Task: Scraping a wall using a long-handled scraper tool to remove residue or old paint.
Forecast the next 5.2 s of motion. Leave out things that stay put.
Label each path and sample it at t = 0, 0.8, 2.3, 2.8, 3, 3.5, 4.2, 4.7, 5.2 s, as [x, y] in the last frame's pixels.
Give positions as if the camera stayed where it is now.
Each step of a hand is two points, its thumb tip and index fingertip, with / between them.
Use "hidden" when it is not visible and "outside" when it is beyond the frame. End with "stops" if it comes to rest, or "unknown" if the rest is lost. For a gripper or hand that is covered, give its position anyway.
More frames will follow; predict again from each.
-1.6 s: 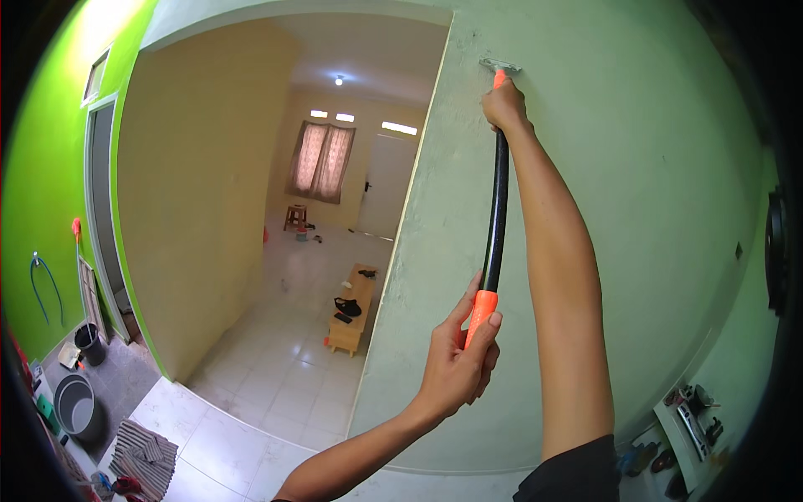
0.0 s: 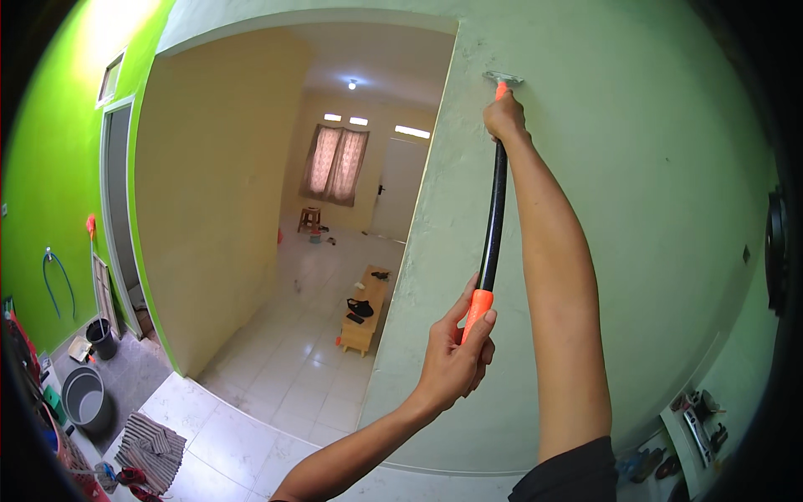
long orange and black scraper: [497, 216] [505, 215] [519, 175] [503, 204] [503, 206] [515, 198] [496, 192] [510, 175] [459, 287]
left hand: [496, 308]/[477, 272] [504, 307]/[483, 269] [525, 254]/[503, 224] [502, 292]/[483, 257] [498, 293]/[479, 257] [522, 289]/[499, 252] [502, 291]/[478, 258] [523, 266]/[499, 233] [436, 416]/[421, 380]
right hand: [494, 105]/[506, 93] [495, 102]/[503, 89] [507, 75]/[512, 64] [501, 97]/[509, 86] [502, 96]/[511, 85] [507, 87]/[511, 78] [495, 97]/[505, 85] [501, 76]/[508, 64] [463, 192]/[485, 170]

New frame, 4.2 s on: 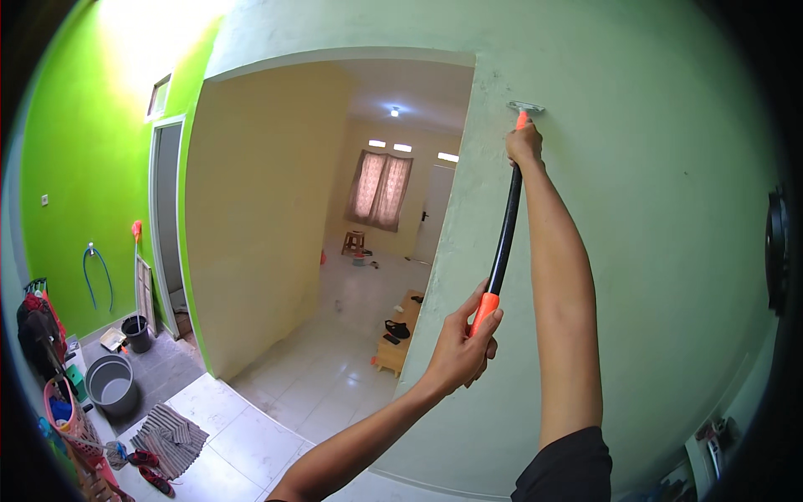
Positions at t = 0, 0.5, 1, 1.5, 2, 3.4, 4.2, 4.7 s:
long orange and black scraper: [511, 221] [524, 205] [476, 306] outside [441, 496] [514, 492] outside outside
left hand: [503, 307]/[488, 279] [523, 286]/[509, 257] [446, 421]/[436, 388] outside outside outside outside outside
right hand: [515, 131]/[525, 119] [520, 111]/[527, 98] [484, 221]/[505, 201] outside/[416, 499] outside/[421, 497] outside outside outside

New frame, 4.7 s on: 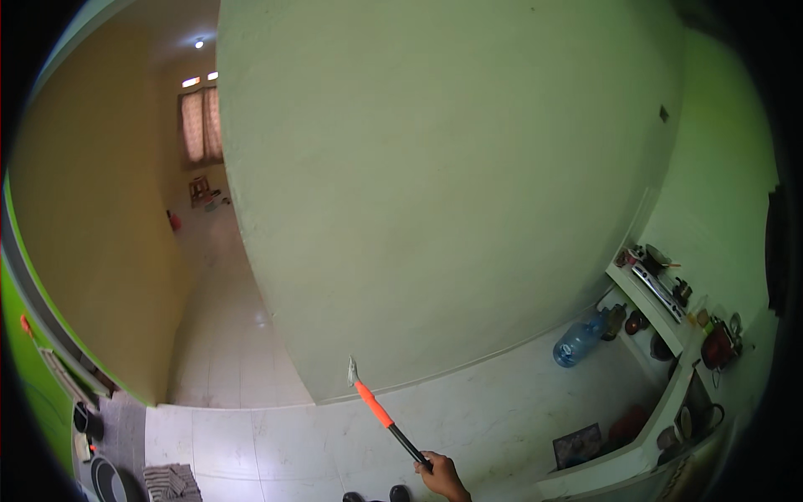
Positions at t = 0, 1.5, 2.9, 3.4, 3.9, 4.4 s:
long orange and black scraper: [401, 438] [470, 411] [560, 340] [572, 329] [584, 340] [587, 343]
left hand: outside [351, 454]/[352, 454] [401, 166]/[389, 137] [455, 33]/[422, 13] [532, 98]/[528, 73] [541, 113]/[544, 92]
right hand: [416, 461]/[418, 453] [467, 446]/[467, 441] [564, 367]/[562, 366] [573, 357]/[571, 353] [584, 360]/[583, 357] [586, 362]/[585, 359]

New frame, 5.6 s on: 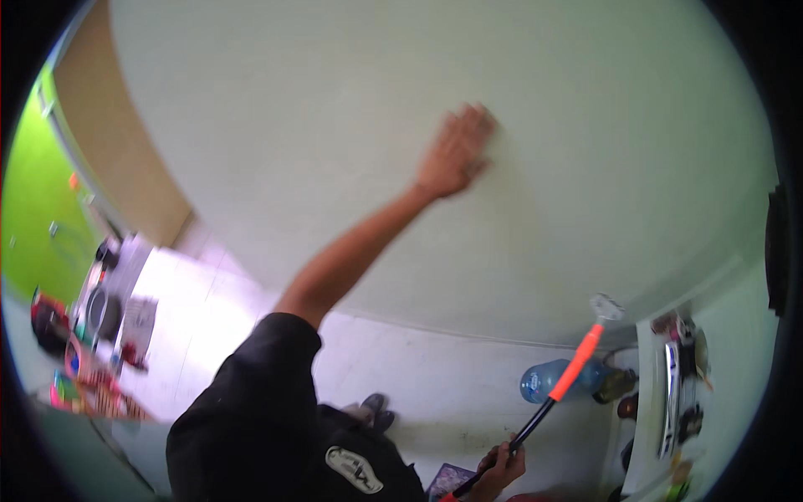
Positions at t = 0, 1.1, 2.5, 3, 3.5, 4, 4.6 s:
long orange and black scraper: [540, 414] [531, 316] [637, 257] [644, 247] [654, 237] [650, 240] [663, 261]
left hand: [483, 166]/[486, 127] [519, 374]/[555, 369] [649, 212]/[642, 207] [659, 204]/[655, 197] [665, 201]/[662, 193] [660, 201]/[658, 194] [672, 217]/[670, 214]
right hand: [501, 439]/[505, 432] [508, 384]/[541, 354] [593, 386]/[599, 351] [595, 374]/[605, 344] [602, 370]/[612, 339] [600, 370]/[610, 339] [621, 374]/[627, 348]

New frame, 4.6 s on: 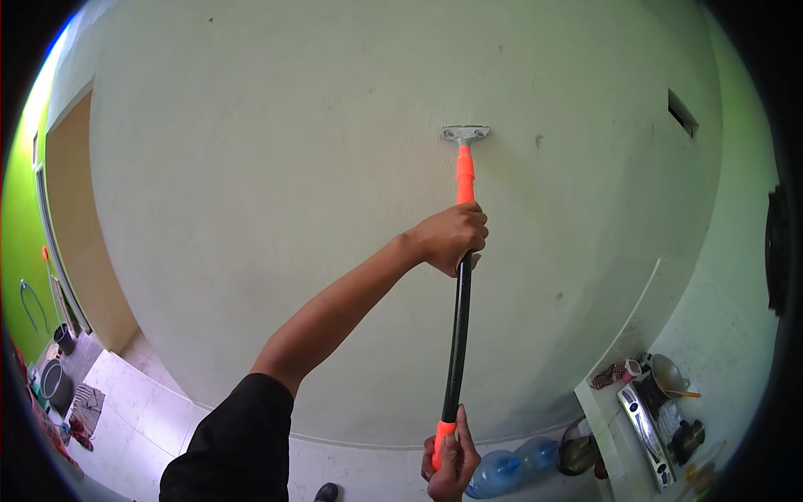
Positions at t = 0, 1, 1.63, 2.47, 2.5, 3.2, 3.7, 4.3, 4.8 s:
long orange and black scraper: [462, 299] [477, 289] [479, 293] [478, 277] [480, 276] [498, 268] [499, 268] [506, 258] [479, 276]
left hand: [468, 252]/[457, 250] [485, 233]/[472, 225] [480, 233]/[473, 222] [477, 208]/[464, 208] [476, 208]/[463, 207] [492, 195]/[481, 187] [489, 202]/[482, 194] [490, 194]/[482, 185] [477, 216]/[469, 212]
right hand: [451, 432]/[462, 404] [471, 421]/[478, 390] [473, 414]/[480, 384] [467, 417]/[483, 381] [468, 415]/[483, 379] [498, 406]/[510, 369] [501, 399]/[509, 364] [505, 399]/[516, 362] [484, 410]/[496, 374]

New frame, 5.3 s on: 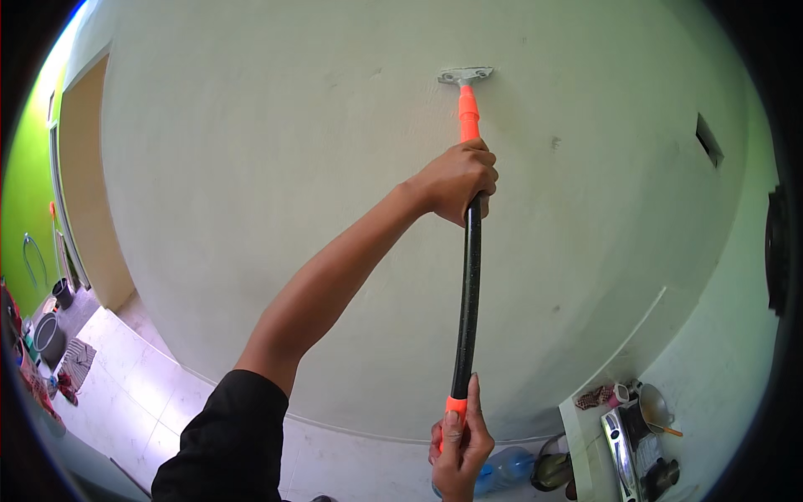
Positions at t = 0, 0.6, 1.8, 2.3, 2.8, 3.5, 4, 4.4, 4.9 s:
long orange and black scraper: [472, 259] [473, 248] [478, 217] [455, 309] [472, 293] [483, 279] [463, 315] stops
left hand: [469, 206]/[459, 202] [471, 188]/[461, 184] [473, 151]/[465, 145] [460, 261]/[453, 261] [472, 247]/[464, 247] [482, 228]/[473, 225] [468, 262]/[460, 260] [464, 272]/[455, 273] [472, 265]/[464, 266]
right hand: [445, 417]/[464, 384] [449, 405]/[468, 368] [459, 368]/[476, 332] [434, 439]/[447, 412] [449, 439]/[464, 409] [462, 427]/[477, 398] [449, 443]/[464, 415] [445, 450]/[461, 424] [456, 446]/[473, 418]

